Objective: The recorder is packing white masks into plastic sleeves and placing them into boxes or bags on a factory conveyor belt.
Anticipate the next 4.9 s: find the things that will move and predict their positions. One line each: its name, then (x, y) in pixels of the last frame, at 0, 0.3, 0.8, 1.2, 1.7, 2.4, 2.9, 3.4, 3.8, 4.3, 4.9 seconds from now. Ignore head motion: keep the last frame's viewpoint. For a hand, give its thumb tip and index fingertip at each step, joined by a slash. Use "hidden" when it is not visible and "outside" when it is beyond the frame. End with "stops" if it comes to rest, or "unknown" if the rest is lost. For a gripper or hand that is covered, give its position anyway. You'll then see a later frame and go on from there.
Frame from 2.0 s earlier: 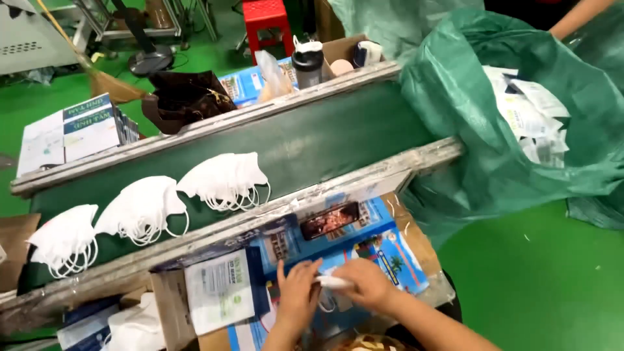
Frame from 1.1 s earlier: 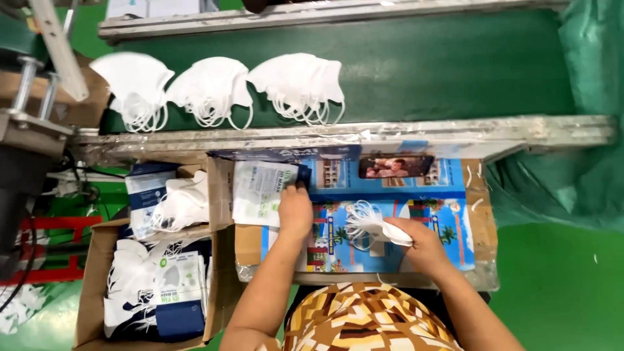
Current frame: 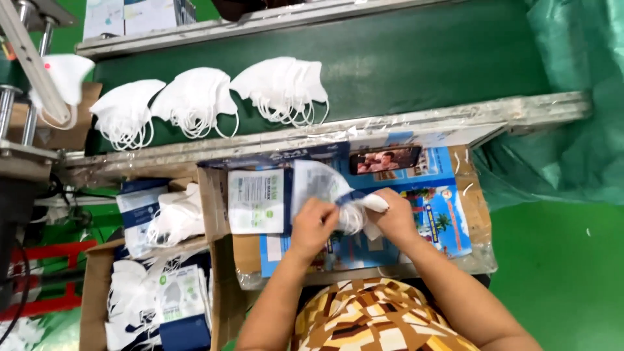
stack of white masks: (282, 87) (282, 87) (282, 87) (282, 87) (282, 87) (402, 174) (379, 203) (398, 192) (366, 217) (371, 203) hidden
white and navy mask sleeve: (324, 191) (335, 222) (352, 236) (372, 236) (572, 88) hidden hidden hidden hidden hidden hidden
white and navy mask sleeve: (260, 201) (260, 201) (260, 201) (260, 201) (260, 201) (260, 201) (260, 201) (260, 201) (259, 194) (328, 192) (358, 239)
left hand: (340, 211)/(336, 207) (347, 205)/(344, 195) (358, 207)/(350, 207) (363, 221)/(359, 216) (360, 118)/(345, 87) (371, 176)/(370, 148) (362, 226)/(369, 184) (294, 204)/(285, 194) (287, 192)/(284, 195) (355, 214)/(348, 216) (360, 215)/(357, 213)
right hand: (363, 211)/(363, 200) (359, 236)/(354, 226) (365, 243)/(364, 239) (373, 224)/(368, 209) (540, 140)/(526, 131) (406, 181)/(411, 154) (364, 220)/(365, 204) (401, 205)/(396, 191) (373, 227)/(366, 213) (361, 216)/(359, 210) (364, 242)/(360, 234)

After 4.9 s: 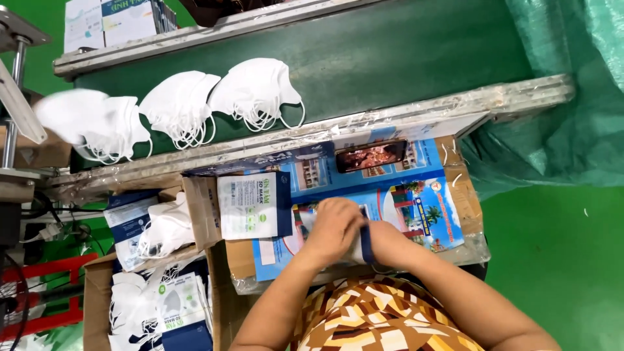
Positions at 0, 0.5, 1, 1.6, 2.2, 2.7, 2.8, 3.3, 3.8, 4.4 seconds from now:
stack of white masks: (255, 92) (255, 92) (255, 92) (362, 173) (361, 220) (362, 210) (360, 210) (457, 259) (352, 237) (360, 206)
white and navy mask sleeve: (346, 239) (355, 231) (505, 98) hidden hidden hidden hidden hidden hidden hidden
white and navy mask sleeve: (253, 205) (253, 205) (253, 205) (253, 205) (253, 205) (253, 205) (253, 205) (253, 205) (258, 205) (325, 211)
left hand: (354, 217)/(351, 214) (356, 223)/(356, 215) (330, 132)/(309, 103) (344, 186)/(344, 162) (350, 230)/(359, 199) (352, 227)/(354, 187) (346, 219)/(346, 184) (287, 210)/(284, 200) (299, 202)/(293, 206) (343, 212)/(337, 208)
right hand: (361, 244)/(357, 236) (365, 225)/(360, 218) (517, 154)/(503, 149) (377, 197)/(379, 166) (363, 237)/(383, 183) (360, 226)/(371, 198) (362, 222)/(368, 204) (399, 236)/(390, 224) (367, 242)/(359, 229) (357, 232)/(353, 225)

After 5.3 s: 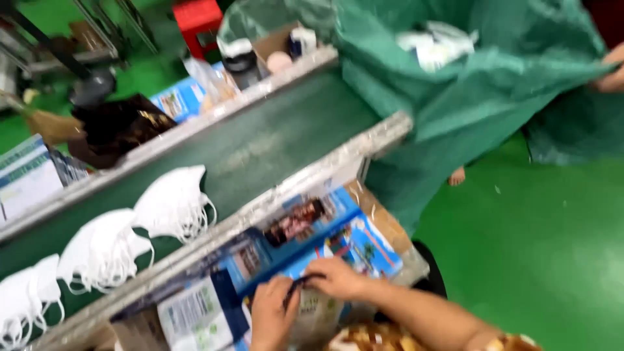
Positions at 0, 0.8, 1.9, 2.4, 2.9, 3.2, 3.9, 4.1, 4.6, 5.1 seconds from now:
stack of white masks: (174, 204) (174, 204) (174, 204) (258, 228) (313, 277) (318, 284) (309, 277) (304, 310) (310, 280) hidden
white and navy mask sleeve: (314, 304) (466, 15) hidden hidden hidden hidden hidden hidden hidden hidden
white and navy mask sleeve: (200, 314) (200, 314) (200, 314) (200, 314) (200, 314) (200, 314) (200, 314) (200, 315) (268, 299) (306, 331)
left hand: (296, 291)/(292, 281) (288, 296)/(282, 280) (215, 213)/(170, 196) (254, 250)/(249, 233) (309, 301)/(296, 254) (316, 297)/(310, 262) (227, 306)/(220, 306) (240, 296)/(239, 300) (302, 298)/(296, 300) (302, 307)/(297, 302)
right hand: (309, 287)/(308, 280) (430, 88)/(457, 59) (332, 294)/(323, 280) (322, 258)/(312, 214) (324, 290)/(316, 256) (318, 294)/(309, 272) (332, 281)/(318, 270) (322, 305)/(307, 289) (312, 299)/(305, 289) (346, 315)/(332, 310)

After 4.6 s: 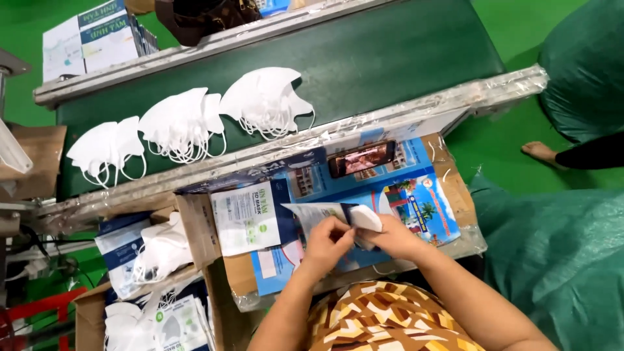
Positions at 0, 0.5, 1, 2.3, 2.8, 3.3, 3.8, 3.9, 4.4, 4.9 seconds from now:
white and navy mask sleeve: (324, 223) (351, 263) (313, 279) outside hidden hidden hidden hidden hidden hidden
green woven sack of packed masks: (556, 268) (556, 268) (556, 268) (556, 268) outside outside outside outside outside outside
left hand: (352, 232)/(345, 231) (352, 240)/(348, 234) (329, 266)/(325, 260) outside (503, 172)/(526, 172) (461, 262)/(504, 251) (584, 276)/(584, 251) (598, 243)/outside (580, 90)/(574, 103) (426, 173)/(425, 159)
right hand: (359, 235)/(354, 223) (382, 259)/(370, 249) (358, 263)/(349, 247) outside outside outside outside outside (534, 330)/(529, 290) (440, 271)/(440, 257)

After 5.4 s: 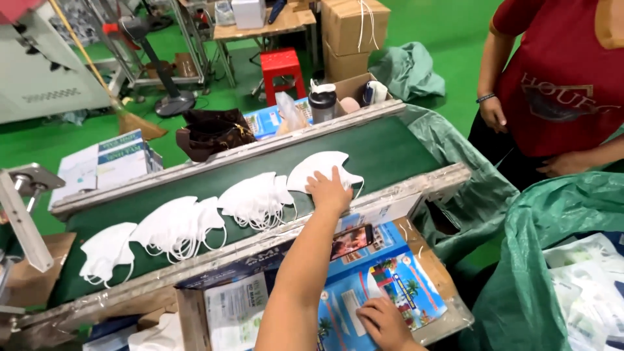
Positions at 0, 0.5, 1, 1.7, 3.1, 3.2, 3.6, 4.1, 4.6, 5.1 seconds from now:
stack of white masks: (322, 173) (336, 237) (325, 294) (350, 282) (323, 288) (325, 284) (335, 287) (351, 292) hidden hidden
white and navy mask sleeve: (239, 311) (239, 311) (239, 311) (239, 311) (239, 311) (232, 303) (303, 275) (338, 317) (343, 304) (365, 282)
left hand: (350, 189)/(332, 167) (318, 246)/(324, 234) (326, 323)/(312, 270) (324, 304)/(325, 268) (271, 305)/(263, 299) (266, 298)/(259, 298) (323, 305)/(316, 305) (325, 295)/(322, 291) (339, 297)/(336, 291) (323, 254)/(317, 239)
right hand: (363, 319)/(360, 312) (378, 246)/(359, 233) (341, 325)/(347, 276) (332, 308)/(334, 284) (353, 312)/(336, 295) (351, 314)/(334, 300) (338, 296)/(339, 280) (352, 323)/(344, 313) (353, 311)/(349, 295) (412, 286)/(410, 284)

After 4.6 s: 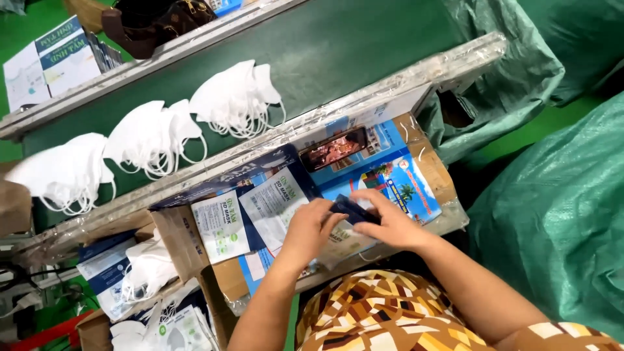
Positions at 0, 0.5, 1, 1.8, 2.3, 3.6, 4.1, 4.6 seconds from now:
stack of white masks: (235, 98) (235, 98) (289, 55) (355, 210) (367, 212) (360, 214) hidden hidden
white and navy mask sleeve: (344, 232) (369, 199) outside hidden hidden hidden hidden hidden
white and navy mask sleeve: (278, 203) (278, 203) (278, 203) (278, 203) (274, 215) (319, 222) (327, 238) (341, 244)
left hand: (340, 219)/(338, 213) (320, 177)/(312, 160) (306, 78)/(302, 58) (334, 224)/(349, 181) (312, 207)/(299, 188) (341, 219)/(333, 207) (334, 212)/(332, 212) (333, 223)/(332, 219)
right hand: (356, 229)/(352, 214) (422, 198)/(420, 196) (481, 185)/(476, 172) (355, 228)/(365, 185) (384, 221)/(377, 211) (351, 231)/(348, 214) (352, 241)/(350, 238) (352, 228)/(352, 223)

